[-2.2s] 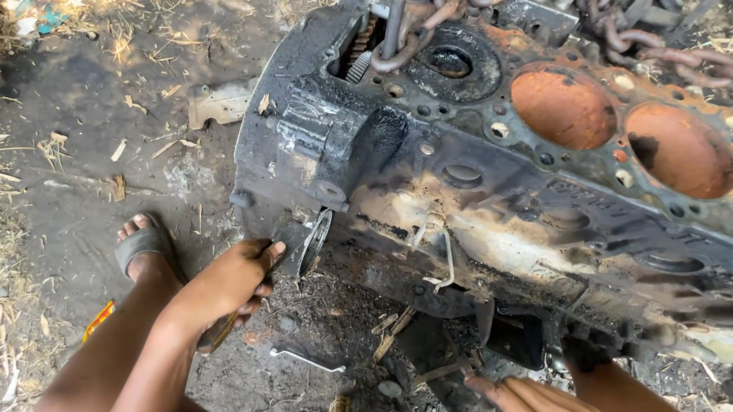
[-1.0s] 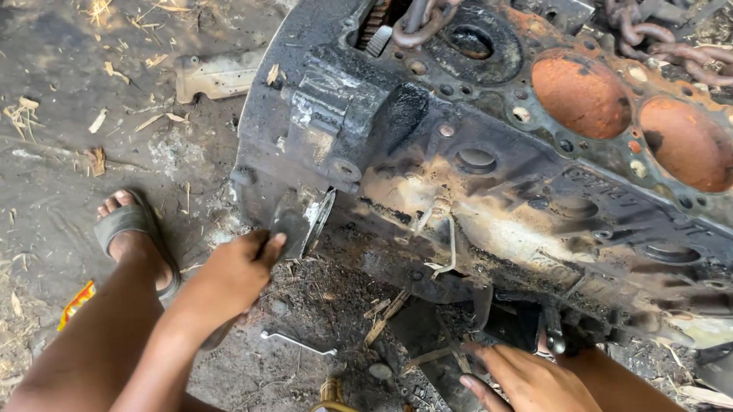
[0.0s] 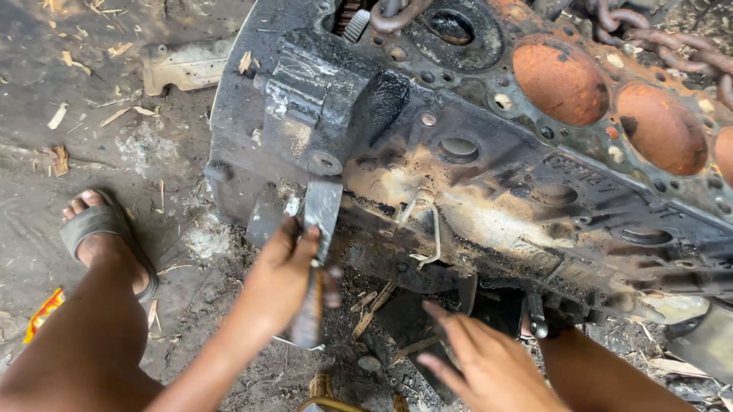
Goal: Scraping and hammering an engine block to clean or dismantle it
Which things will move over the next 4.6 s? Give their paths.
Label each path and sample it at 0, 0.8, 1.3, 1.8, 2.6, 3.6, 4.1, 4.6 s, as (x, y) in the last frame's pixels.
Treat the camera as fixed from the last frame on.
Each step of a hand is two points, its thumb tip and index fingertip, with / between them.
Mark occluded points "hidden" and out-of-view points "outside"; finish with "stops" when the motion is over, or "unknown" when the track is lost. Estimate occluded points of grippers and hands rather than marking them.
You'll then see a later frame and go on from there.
wooden-handled metal scraper: (314, 261) (402, 274) (365, 248) (365, 235) (393, 298) (508, 358) (499, 404) (293, 71)
left hand: (312, 233)/(305, 212) (305, 218)/(290, 214) (312, 224)/(274, 183) (314, 225)/(294, 172) (331, 264)/(321, 226) (349, 289)/(351, 277) (295, 198)/(291, 178) (286, 186)/(271, 119)
right hand: (425, 357)/(431, 300) (414, 312)/(417, 267) (381, 280)/(377, 236) (382, 271)/(377, 231) (397, 347)/(406, 300) outside/(565, 373) outside/(546, 409) (269, 60)/(277, 83)

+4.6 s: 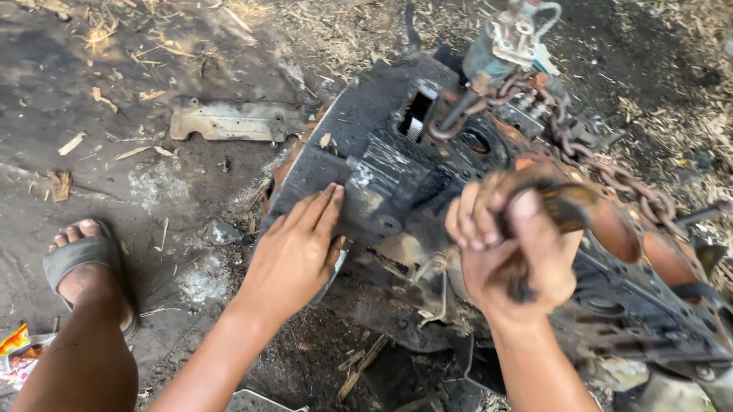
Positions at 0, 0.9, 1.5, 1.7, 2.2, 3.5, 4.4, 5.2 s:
wooden-handled metal scraper: (521, 208) (405, 133) (414, 118) (455, 104) (421, 121) (409, 102) (412, 105) (415, 94)
left hand: (337, 236)/(335, 186) (315, 253)/(328, 203) (302, 260)/(311, 242) (303, 267)/(306, 257) (295, 277)/(294, 268) (297, 281)/(292, 270) (295, 279)/(292, 265) (293, 275)/(291, 268)
right hand: (517, 204)/(497, 206) (378, 128)/(400, 159) (387, 98)/(392, 129) (487, 54)/(478, 88) (404, 99)/(406, 108) (381, 72)/(399, 71) (412, 63)/(423, 76) (425, 46)/(417, 44)

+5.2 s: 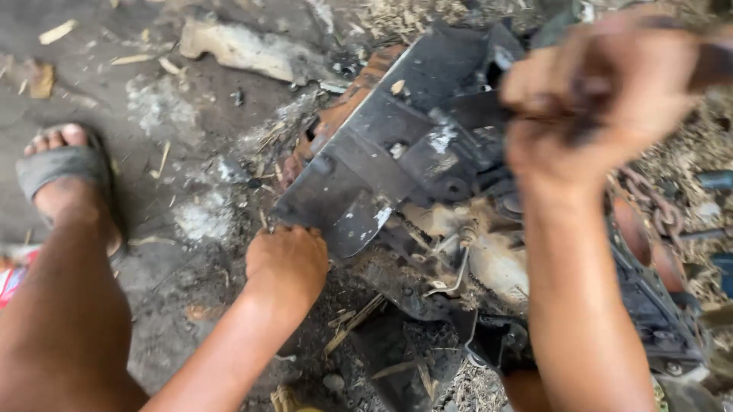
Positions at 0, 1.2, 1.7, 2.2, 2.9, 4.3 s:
wooden-handled metal scraper: (578, 92) (521, 107) (535, 102) (503, 95) (497, 93) (489, 99)
left hand: (308, 250)/(302, 241) (301, 266)/(292, 243) (307, 258)/(301, 239) (311, 246)/(300, 241) (307, 260)/(302, 243) (316, 248)/(308, 240)
right hand: (610, 41)/(617, 38) (531, 76)/(536, 91) (573, 73)/(539, 132) (493, 67)/(506, 65) (473, 64)/(500, 56) (463, 78)/(469, 95)

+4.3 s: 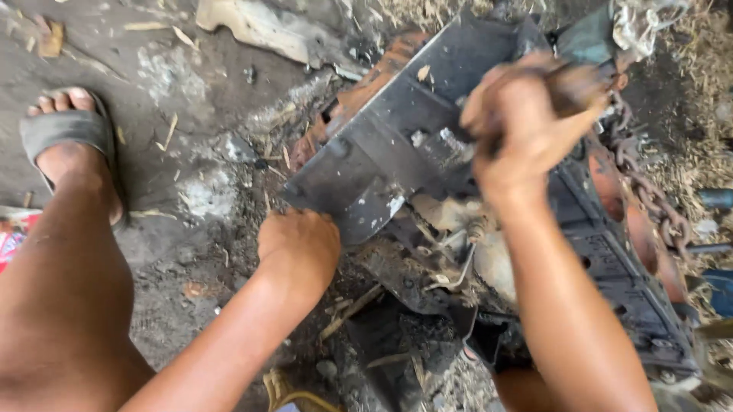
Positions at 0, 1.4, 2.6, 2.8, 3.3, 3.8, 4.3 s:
wooden-handled metal scraper: (533, 105) (568, 98) (540, 122) (552, 116) (551, 119) (532, 113) (538, 117)
right hand: (508, 79)/(510, 98) (615, 49)/(612, 51) (536, 97)/(524, 113) (589, 80)/(584, 123) (569, 83)/(587, 87) (532, 86)/(531, 100) (558, 83)/(553, 82)

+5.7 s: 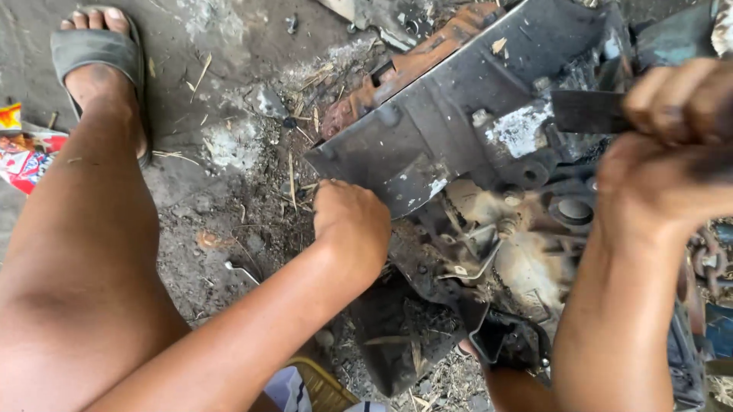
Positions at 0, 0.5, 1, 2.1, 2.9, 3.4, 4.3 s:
wooden-handled metal scraper: (653, 114) (629, 124) (617, 117) (624, 128) (616, 123) (585, 138) (634, 149)
left hand: (357, 229)/(345, 211) (360, 228)/(350, 215) (367, 225)/(354, 213) (364, 219)/(354, 199) (368, 216)/(357, 216) (365, 219)/(352, 215) (362, 231)/(350, 216)
right hand: outside/(706, 134) (628, 87)/(639, 100) (643, 76)/(642, 101) (693, 112)/(639, 118) (683, 92)/(666, 114) (569, 113)/(599, 110) outside/(726, 149)

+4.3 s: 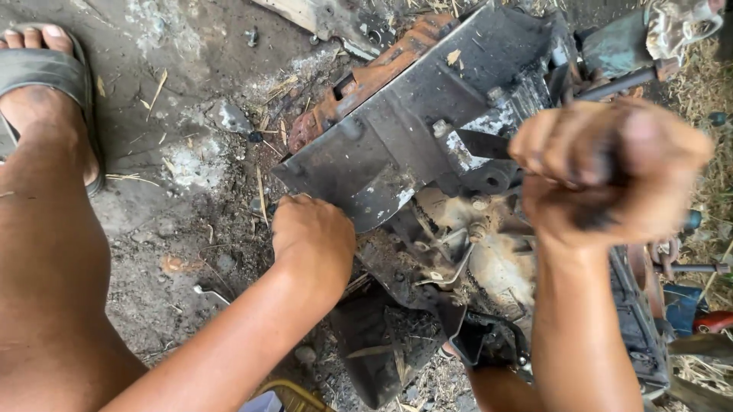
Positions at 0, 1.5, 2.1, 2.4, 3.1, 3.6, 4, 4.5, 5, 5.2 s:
wooden-handled metal scraper: (555, 152) (554, 126) (549, 121) (578, 127) (560, 124) (537, 134) (576, 128) (570, 119) (550, 131) (557, 128)
left hand: (324, 241)/(311, 227) (316, 230)/(302, 212) (324, 223)/(313, 226) (319, 233)/(304, 224) (316, 233)/(301, 209) (334, 231)/(319, 222) (321, 230)/(308, 220) (321, 236)/(305, 207) (321, 238)/(308, 221) (319, 229)/(301, 219)
right hand: (637, 140)/(628, 149) (678, 140)/(644, 160) (674, 111)/(624, 134) (726, 168)/(671, 163) (708, 170)/(639, 160) (651, 134)/(591, 151) outside/(679, 159) outside/(666, 155) (678, 97)/(628, 149) (716, 89)/(655, 130)

